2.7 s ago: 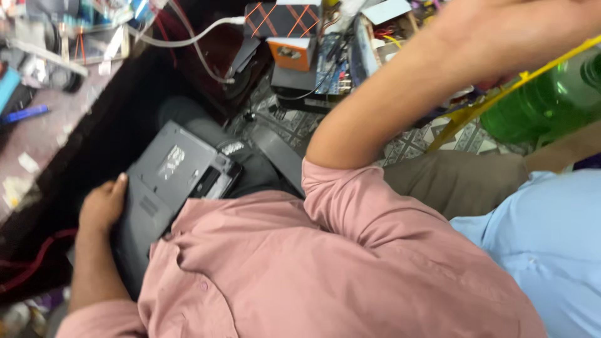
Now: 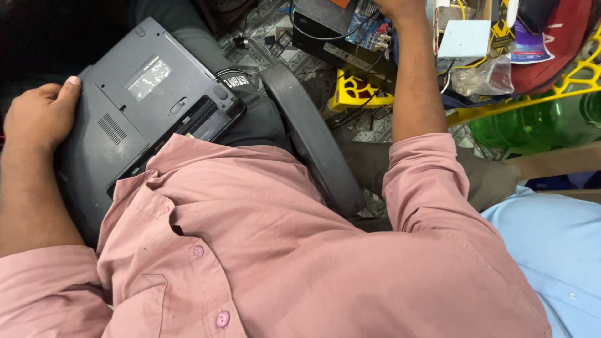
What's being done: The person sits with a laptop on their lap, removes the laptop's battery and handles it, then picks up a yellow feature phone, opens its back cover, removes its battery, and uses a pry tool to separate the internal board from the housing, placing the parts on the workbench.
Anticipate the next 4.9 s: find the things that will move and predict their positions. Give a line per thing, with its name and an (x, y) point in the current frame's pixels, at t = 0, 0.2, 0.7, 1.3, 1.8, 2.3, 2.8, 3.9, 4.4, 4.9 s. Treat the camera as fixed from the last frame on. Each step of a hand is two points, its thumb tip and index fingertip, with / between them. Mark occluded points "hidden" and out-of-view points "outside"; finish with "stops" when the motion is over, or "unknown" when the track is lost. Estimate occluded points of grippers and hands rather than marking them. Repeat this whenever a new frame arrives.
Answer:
dark gray laptop: (136, 122) (139, 121) (138, 122) (125, 123) (120, 125) (122, 125) (122, 127) (133, 119) (131, 118) (124, 126)
smartphone with orange rubber bands: hidden hidden hidden hidden hidden (448, 63) (442, 78) hidden outside outside
left hand: (77, 76)/(68, 93) (79, 76)/(68, 91) (79, 76)/(71, 94) (68, 76)/(64, 95) (67, 79)/(62, 98) (70, 79)/(61, 98) (70, 79)/(60, 96) (76, 68)/(66, 85) (76, 68)/(74, 79) (73, 79)/(69, 84)

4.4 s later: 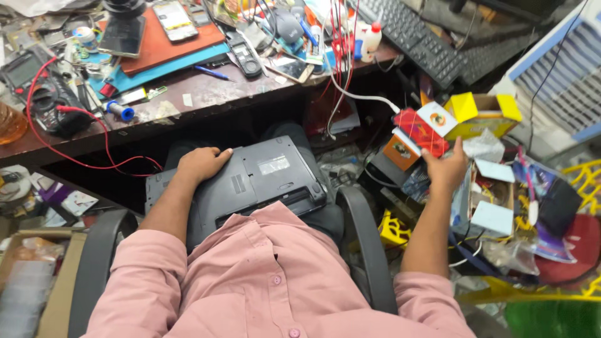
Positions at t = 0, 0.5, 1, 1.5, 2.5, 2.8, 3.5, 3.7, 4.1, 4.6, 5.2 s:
dark gray laptop: (239, 188) (235, 191) (215, 197) (218, 197) (224, 180) (220, 175) (236, 164) (234, 168) (210, 170) (180, 172) (206, 176)
left hand: (234, 149)/(222, 154) (231, 154)/(220, 156) (219, 158)/(204, 148) (220, 190)/(208, 164) (240, 197)/(242, 165) (261, 218)/(273, 183) (238, 165)/(233, 137) (235, 179)/(234, 149) (224, 134)/(213, 131) (202, 132)/(198, 129) (229, 142)/(221, 135)
right hand: (420, 147)/(463, 129) (280, 150)/(280, 108) (248, 180)/(248, 165) (249, 178)/(247, 161) unknown

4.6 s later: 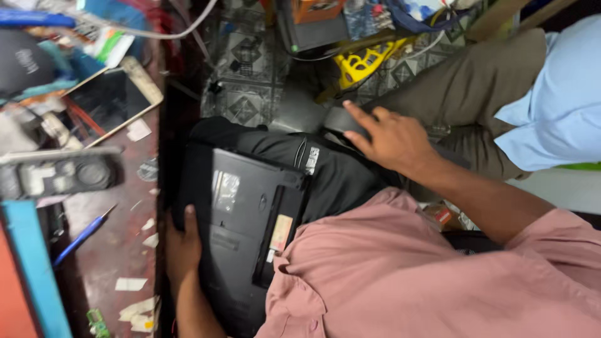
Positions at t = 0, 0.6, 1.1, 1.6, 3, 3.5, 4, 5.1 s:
dark gray laptop: (235, 239) (241, 219) (279, 199) (287, 160) (278, 191) (275, 189) (281, 191) (284, 193)
laptop battery pack with blue and green cells: hidden hidden hidden hidden hidden hidden outside (152, 204)
black battery casing cover: hidden hidden hidden hidden hidden hidden outside (114, 220)
left hand: (191, 205)/(169, 204) (214, 175)/(190, 178) (244, 150)/(221, 166) (250, 126)/(233, 142) unknown
right hand: (349, 136)/(347, 102) (329, 109)/(321, 90) (340, 90)/(326, 74) (345, 71)/(330, 58) (267, 151)/(240, 141) (268, 148)/(244, 137) (269, 150)/(244, 139) (268, 153)/(244, 143)

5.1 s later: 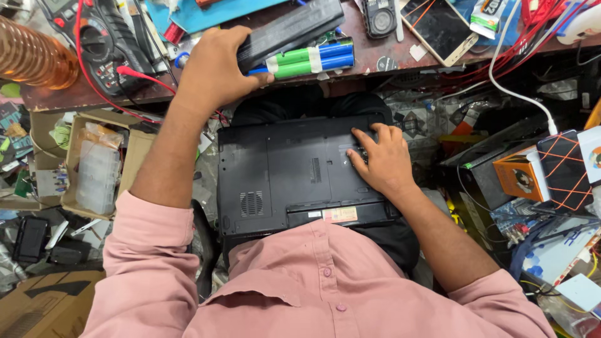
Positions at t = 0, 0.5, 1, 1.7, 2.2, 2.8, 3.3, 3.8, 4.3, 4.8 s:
laptop battery pack with blue and green cells: (300, 60) (295, 59) (295, 59) (296, 56) (295, 56) (289, 53) (289, 49) (289, 47) stops
right hand: (350, 153)/(355, 130) (351, 153)/(355, 129) (352, 153)/(357, 128) (332, 28)/(328, 23) (347, 32)/(326, 33) (341, 34)/(325, 30) (324, 65)/(319, 28) (320, 66)/(306, 28) (318, 67)/(297, 29) (321, 54)/(303, 27)

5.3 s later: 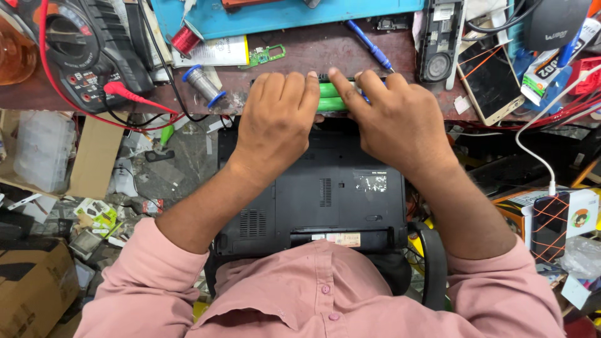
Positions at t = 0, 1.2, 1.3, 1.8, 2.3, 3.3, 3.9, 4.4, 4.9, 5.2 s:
laptop battery pack with blue and green cells: (329, 97) (326, 128) (326, 128) (326, 128) (337, 129) (341, 118) (337, 138) (354, 243) (335, 229) (341, 235)
black battery casing cover: hidden hidden (415, 121) (345, 182) (335, 103) (335, 101) (332, 117) (347, 227) (332, 218) (338, 225)
left hand: (311, 104)/(313, 74) (260, 107)/(243, 75) (279, 155)/(240, 92) (319, 219)/(319, 154) (316, 129)/(315, 77) (308, 124)/(293, 80) (305, 125)/(303, 91) (340, 259)/(326, 214) (324, 226)/(321, 207) (336, 234)/(331, 214)

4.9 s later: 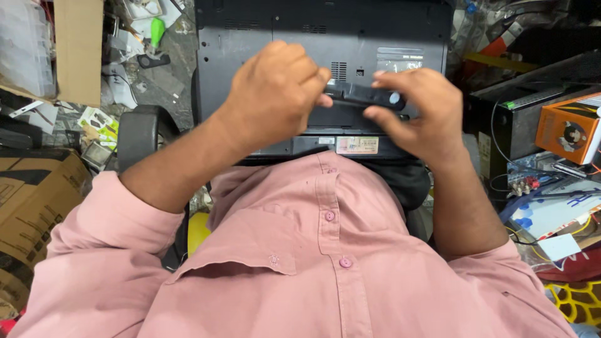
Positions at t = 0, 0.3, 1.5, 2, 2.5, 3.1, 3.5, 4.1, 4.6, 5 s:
laptop battery pack with blue and green cells: (338, 94) (346, 105) (359, 59) (369, 58) (375, 103) (373, 100) (354, 108) (352, 118) (347, 117) (356, 99)
black battery casing cover: (338, 94) (345, 105) (357, 62) (351, 64) (375, 106) (371, 99) (346, 106) (345, 116) (339, 112) (349, 89)
left hand: (328, 104)/(324, 78) (342, 116)/(337, 88) (302, 43)/(284, 4) (285, 46)/(257, 2) (341, 128)/(349, 88) (339, 123)/(347, 113) (326, 119)/(326, 96) (344, 138)/(325, 104) (349, 126)/(306, 113) (339, 85)/(311, 45)
right hand: (366, 110)/(382, 75) (348, 111)/(358, 94) (431, 92)/(431, 59) (432, 103)/(440, 70) (428, 62)/(405, 55) (437, 59)/(408, 60) (358, 125)/(376, 96) (348, 128)/(362, 106) (337, 123)/(354, 110) (358, 109)/(373, 84)

